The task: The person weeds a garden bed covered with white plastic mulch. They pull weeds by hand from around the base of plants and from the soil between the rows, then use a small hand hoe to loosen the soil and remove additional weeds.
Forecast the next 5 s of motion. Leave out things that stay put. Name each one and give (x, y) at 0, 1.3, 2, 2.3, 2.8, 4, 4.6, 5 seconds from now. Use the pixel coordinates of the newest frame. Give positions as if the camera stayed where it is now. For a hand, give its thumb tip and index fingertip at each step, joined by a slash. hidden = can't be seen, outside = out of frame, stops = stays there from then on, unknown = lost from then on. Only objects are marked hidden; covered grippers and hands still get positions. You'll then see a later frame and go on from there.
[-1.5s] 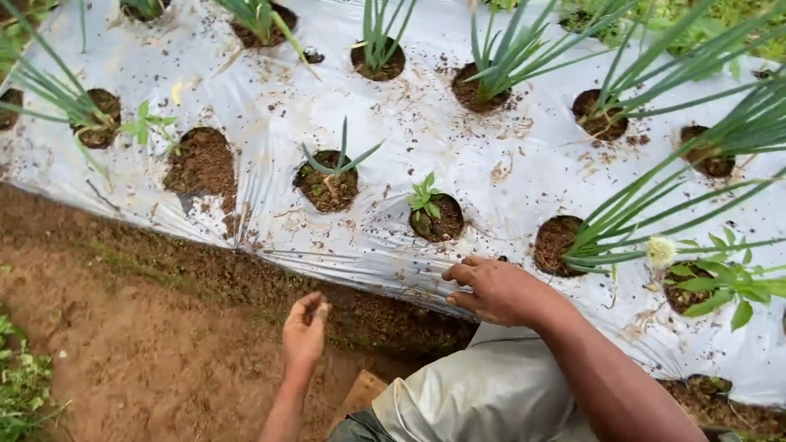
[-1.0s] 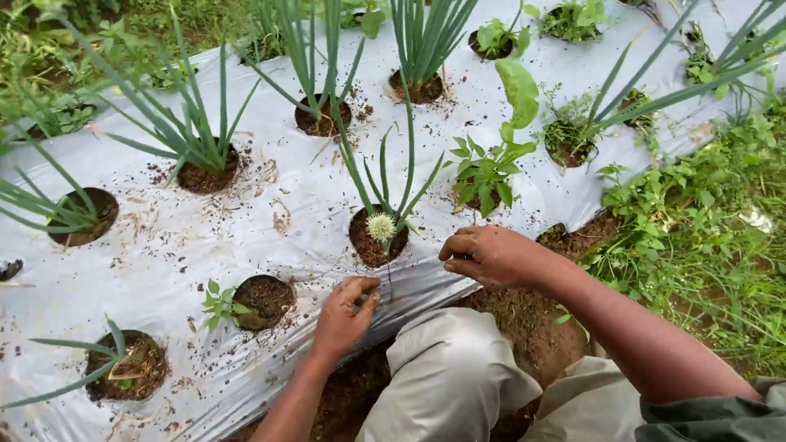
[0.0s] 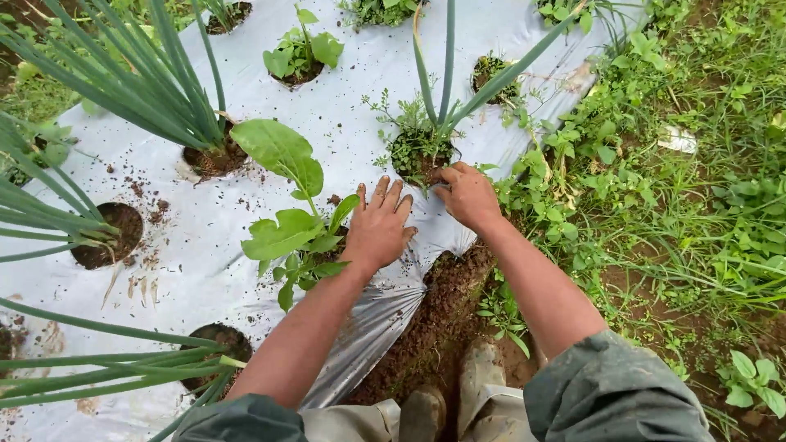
left hand: (412, 229)/(409, 199) (416, 198)/(406, 182) (409, 188)/(398, 172) stops
right hand: (437, 190)/(435, 178) (418, 172)/(420, 170) (418, 167)/(418, 164) (426, 184)/(424, 182) (419, 158)/(421, 132) (420, 142)/(430, 157) (426, 158)/(429, 141) (417, 154)/(429, 146)

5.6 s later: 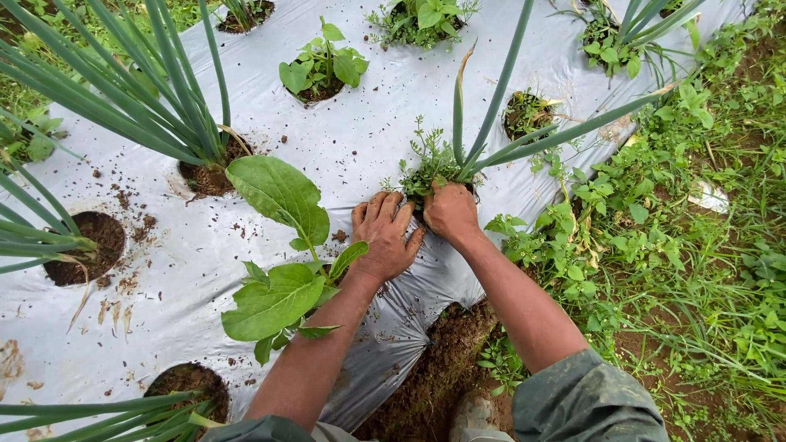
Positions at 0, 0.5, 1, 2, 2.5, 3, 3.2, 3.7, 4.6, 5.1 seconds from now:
feathery weed clump: (429, 167) (425, 182) (428, 166) (438, 144) (428, 134) (386, 206) (386, 201) (367, 193) stops
left hand: (420, 231)/(409, 209) (419, 228)/(405, 206) (419, 228)/(400, 201) (418, 228)/(402, 196) (421, 225)/(399, 202) (436, 243)/(436, 208) (416, 227)/(415, 212) (400, 215)/(394, 206) stops
right hand: (433, 196)/(438, 201) (446, 217)/(437, 211) (436, 193)/(439, 192) (442, 168)/(446, 162) (435, 160)/(436, 158) (420, 231)/(417, 228) (447, 220)/(436, 209) (462, 207)/(468, 208) (428, 172)/(434, 175) (416, 186)/(420, 185)

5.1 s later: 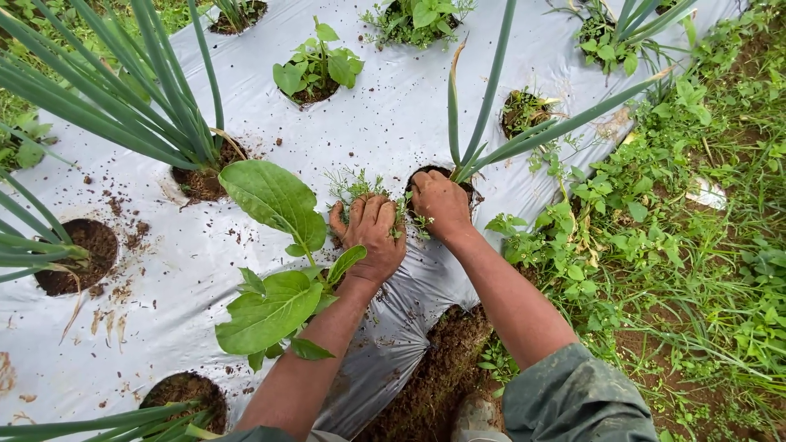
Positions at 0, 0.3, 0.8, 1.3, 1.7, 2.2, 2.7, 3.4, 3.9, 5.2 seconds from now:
feathery weed clump: (366, 196) (366, 195) (364, 197) (367, 196) (364, 197) (365, 194) (364, 193) (365, 197) (366, 196) (380, 227)
left hand: (398, 223)/(393, 211) (400, 222)/(394, 209) (398, 224)/(394, 210) (399, 225)/(392, 209) (400, 223)/(392, 208) (398, 223)/(394, 211) (400, 221)/(393, 210) (400, 223)/(394, 208) (400, 224)/(392, 209) (364, 245)/(371, 213)
right hand: (415, 189)/(419, 188) (427, 179)/(427, 178) (422, 195)/(424, 195) (462, 186)/(470, 177) (486, 195)/(488, 194) (462, 217)/(467, 214) (453, 211)/(459, 198) (447, 176)/(461, 182) (449, 193)/(455, 195) (449, 240)/(439, 229)

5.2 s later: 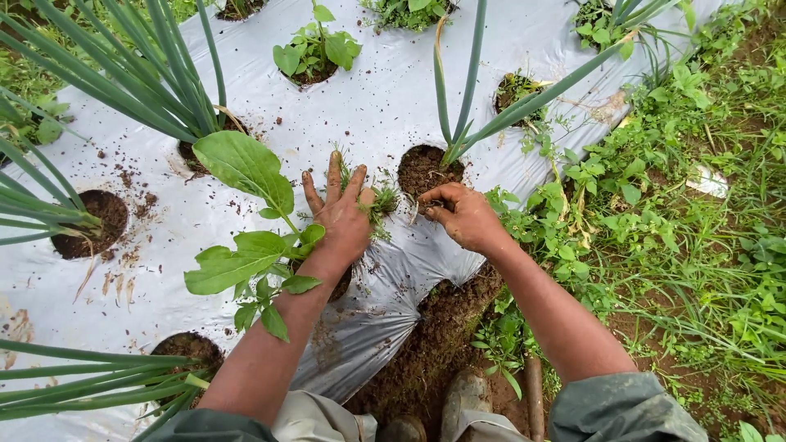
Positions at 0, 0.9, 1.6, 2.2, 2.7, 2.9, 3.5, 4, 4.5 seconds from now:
feathery weed clump: (371, 201) (426, 219) (212, 266) (256, 151) (296, 153) (305, 162) (307, 163) (310, 160) (302, 157)
broadleaf weed with root ball: (316, 49) (316, 49) (316, 49) (316, 49) (316, 49) (313, 50) (329, 35) (357, 69) (351, 72)
left hand: (355, 218)/(362, 188) (438, 246)/(427, 229) (265, 254)/(258, 229) (271, 166)/(272, 153) (272, 151)/(272, 150) (298, 162)/(292, 156) (291, 179)/(282, 162) (306, 177)/(290, 165) (296, 176)/(281, 160)
right hand: (434, 213)/(425, 202) (447, 237)/(452, 233) (418, 271)/(415, 261) (393, 198)/(388, 193) (308, 92)/(295, 89) (308, 89)/(309, 92) (329, 57)/(324, 59) (326, 74)/(338, 78) (314, 93)/(333, 94)

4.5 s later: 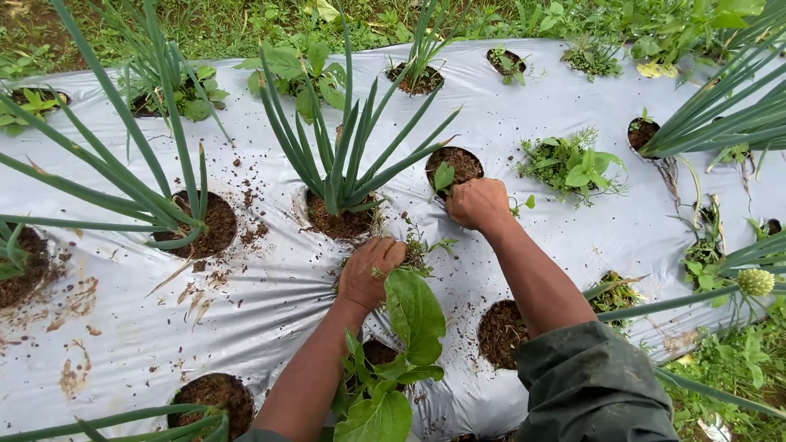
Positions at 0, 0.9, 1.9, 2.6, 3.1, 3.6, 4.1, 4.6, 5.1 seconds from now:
feathery weed clump: (413, 255) (413, 257) (412, 258) (410, 259) (410, 258) (408, 251) (398, 244) (413, 261) outside
broadleaf weed with root ball: (491, 203) (482, 156) (466, 187) (461, 175) (461, 169) (468, 171) (487, 232) outside outside
left hand: (398, 269)/(393, 249) (397, 271)/(394, 247) (393, 270)/(394, 244) (389, 274)/(395, 246) (389, 272)/(389, 245) (394, 266)/(392, 240) (402, 261)/(401, 234) (543, 373)/(550, 345) outside
right hand: (450, 201)/(463, 207) (493, 156)/(493, 164) (446, 198)/(460, 187) (443, 182)/(452, 181) (453, 174)/(453, 172) (464, 177)/(477, 177) (482, 250)/(479, 260) outside outside

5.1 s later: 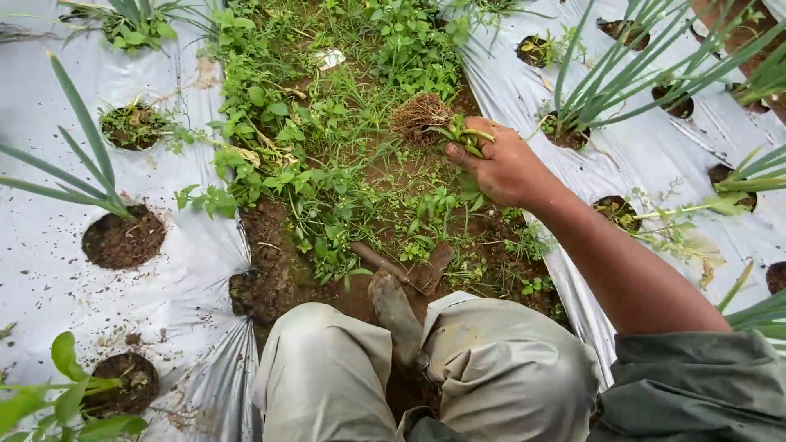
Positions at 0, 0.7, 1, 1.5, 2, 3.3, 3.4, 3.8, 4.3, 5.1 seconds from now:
feathery weed clump: (193, 297) (526, 210) (583, 231) (685, 312) outside outside outside outside outside outside
broadleaf weed with root ball: (440, 125) (672, 255) (722, 285) (758, 331) outside outside outside outside outside outside
left hand: (256, 194)/(236, 175) (507, 231)/(510, 222) (597, 267)/(552, 252) (759, 349)/(647, 323) outside outside outside outside outside outside
right hand: (446, 148)/(462, 127) (661, 268)/(677, 275) (700, 300)/(702, 308) (689, 359)/(717, 341) outside outside outside outside outside outside

